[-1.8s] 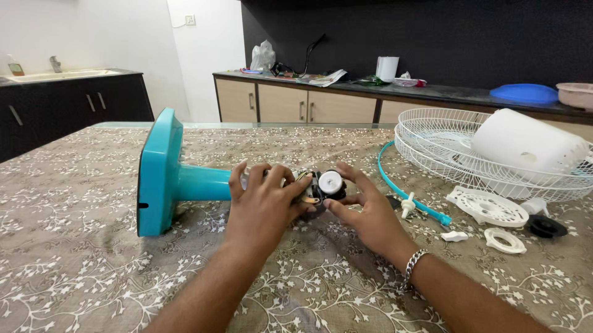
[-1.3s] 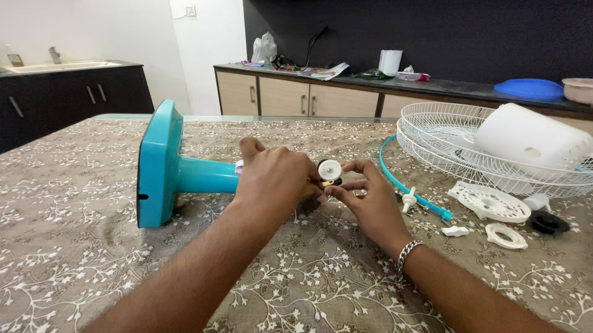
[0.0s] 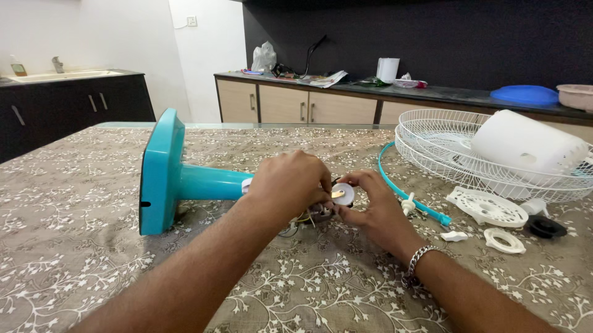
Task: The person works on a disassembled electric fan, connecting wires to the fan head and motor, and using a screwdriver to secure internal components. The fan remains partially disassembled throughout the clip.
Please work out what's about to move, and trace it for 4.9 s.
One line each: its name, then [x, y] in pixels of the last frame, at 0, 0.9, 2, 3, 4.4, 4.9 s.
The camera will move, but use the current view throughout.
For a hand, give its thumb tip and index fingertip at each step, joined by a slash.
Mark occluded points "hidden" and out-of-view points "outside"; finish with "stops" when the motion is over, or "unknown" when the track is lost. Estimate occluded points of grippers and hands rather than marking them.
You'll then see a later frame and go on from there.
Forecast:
metal oscillation link arm: [336, 194] [342, 193] [340, 201] [343, 207] [340, 200] [340, 197]
white plastic gear shaft: [409, 204] [409, 204] [409, 204] [409, 204] [409, 204] [394, 209]
left hand: [327, 204]/[325, 192] [328, 199]/[332, 188] [330, 213]/[330, 197] [332, 218]/[333, 204] [332, 213]/[328, 196] [331, 208]/[326, 195]
right hand: [339, 213]/[344, 182] [345, 207]/[347, 184] [335, 217]/[335, 186] [344, 229]/[345, 182] [424, 213]/[425, 210] [402, 204]/[399, 199]

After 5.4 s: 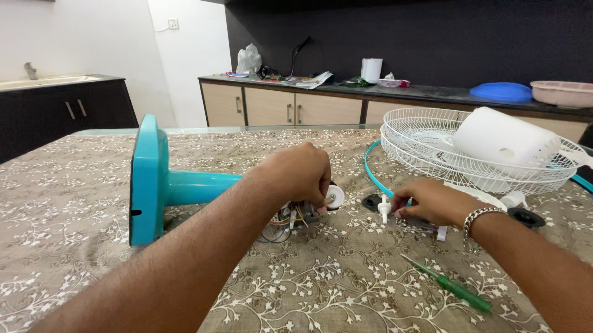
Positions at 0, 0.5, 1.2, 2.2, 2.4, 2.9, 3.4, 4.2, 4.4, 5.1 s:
small screw: hidden hidden hidden hidden hidden hidden hidden [375, 176] [344, 196] [337, 196]
right hand: [398, 215]/[396, 210] [398, 196]/[402, 198] [404, 199]/[404, 194] [401, 210]/[405, 207] [401, 209]/[407, 208] [406, 205]/[406, 208] [407, 215]/[407, 212] [382, 179]/[379, 177] [351, 197]/[345, 194] [348, 195]/[340, 194]

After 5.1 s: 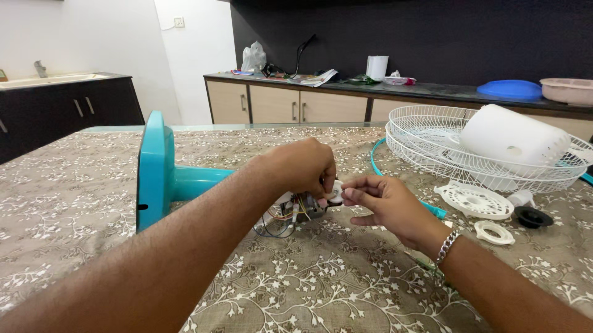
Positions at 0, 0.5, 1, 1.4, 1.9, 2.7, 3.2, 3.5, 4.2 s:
right hand: [352, 192]/[344, 191] [350, 189]/[343, 189] [350, 195]/[343, 194] [349, 194]/[341, 193] [344, 196]/[339, 196] [339, 203]/[338, 196] [337, 197]/[339, 192] [336, 200]/[335, 192] [339, 203]/[342, 197]

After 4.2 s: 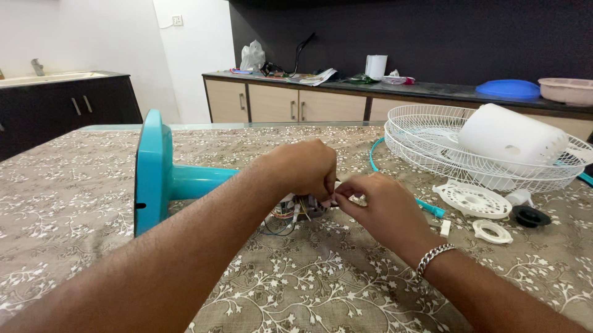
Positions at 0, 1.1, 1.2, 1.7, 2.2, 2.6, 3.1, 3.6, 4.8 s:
green screwdriver: [425, 264] [425, 264] [460, 285] [421, 223] [377, 153] [364, 165] [362, 168] [349, 173] [349, 175]
right hand: [337, 202]/[341, 196] [403, 245]/[427, 240] [433, 281]/[446, 264] [396, 173]/[383, 173] [379, 144]/[370, 148] [362, 165]/[367, 163] [354, 173]/[362, 157] [349, 169]/[345, 149] [351, 172]/[346, 149]

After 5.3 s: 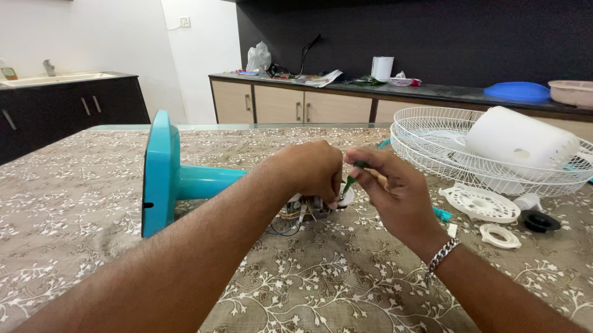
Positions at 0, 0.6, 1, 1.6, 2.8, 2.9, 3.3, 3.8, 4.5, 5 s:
green screwdriver: [351, 179] [355, 176] [351, 179] [351, 172] [387, 172] [388, 181] hidden hidden [365, 217] [365, 217]
metal oscillation link arm: hidden hidden hidden hidden [336, 197] [335, 196] [332, 193] [306, 210] stops
left hand: [331, 209]/[332, 198] [330, 209]/[332, 197] [329, 207]/[331, 197] [330, 204]/[332, 189] [327, 205]/[328, 195] [325, 204]/[328, 193] [324, 206]/[329, 192] [279, 118]/[276, 126] [232, 167]/[262, 176] [227, 182]/[262, 182]
right hand: [356, 176]/[350, 156] [362, 174]/[353, 150] [353, 178]/[345, 151] [347, 183]/[340, 159] [374, 161]/[375, 137] [376, 180]/[374, 163] [345, 216]/[350, 174] [333, 210]/[336, 185] [337, 220]/[328, 193] [334, 240]/[330, 183]

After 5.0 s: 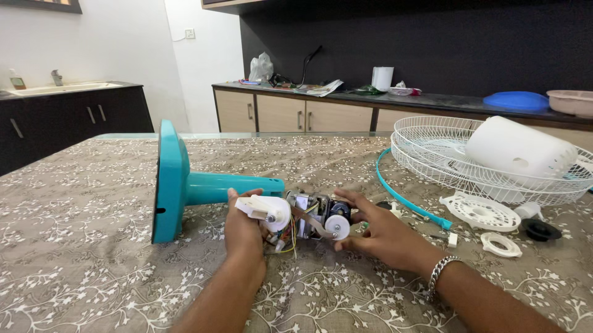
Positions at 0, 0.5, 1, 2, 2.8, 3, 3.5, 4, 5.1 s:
fan motor assembly: [308, 216] [306, 211] [301, 213] [313, 224] [343, 196] [340, 205] [326, 211] [322, 210] [312, 207]
left hand: [231, 190]/[265, 190] [260, 182]/[265, 196] [248, 174]/[263, 186] [280, 185]/[292, 192] [296, 169]/[301, 198] [342, 181]/[346, 207] [323, 185]/[331, 214] [329, 187]/[325, 213] [286, 177]/[289, 190]
right hand: [335, 248]/[331, 191] [329, 235]/[329, 186] [339, 206]/[336, 192] [334, 213]/[334, 200] [363, 189]/[355, 197] [356, 196]/[354, 196] [323, 232]/[345, 195] [370, 209]/[380, 202] [377, 202]/[379, 195]

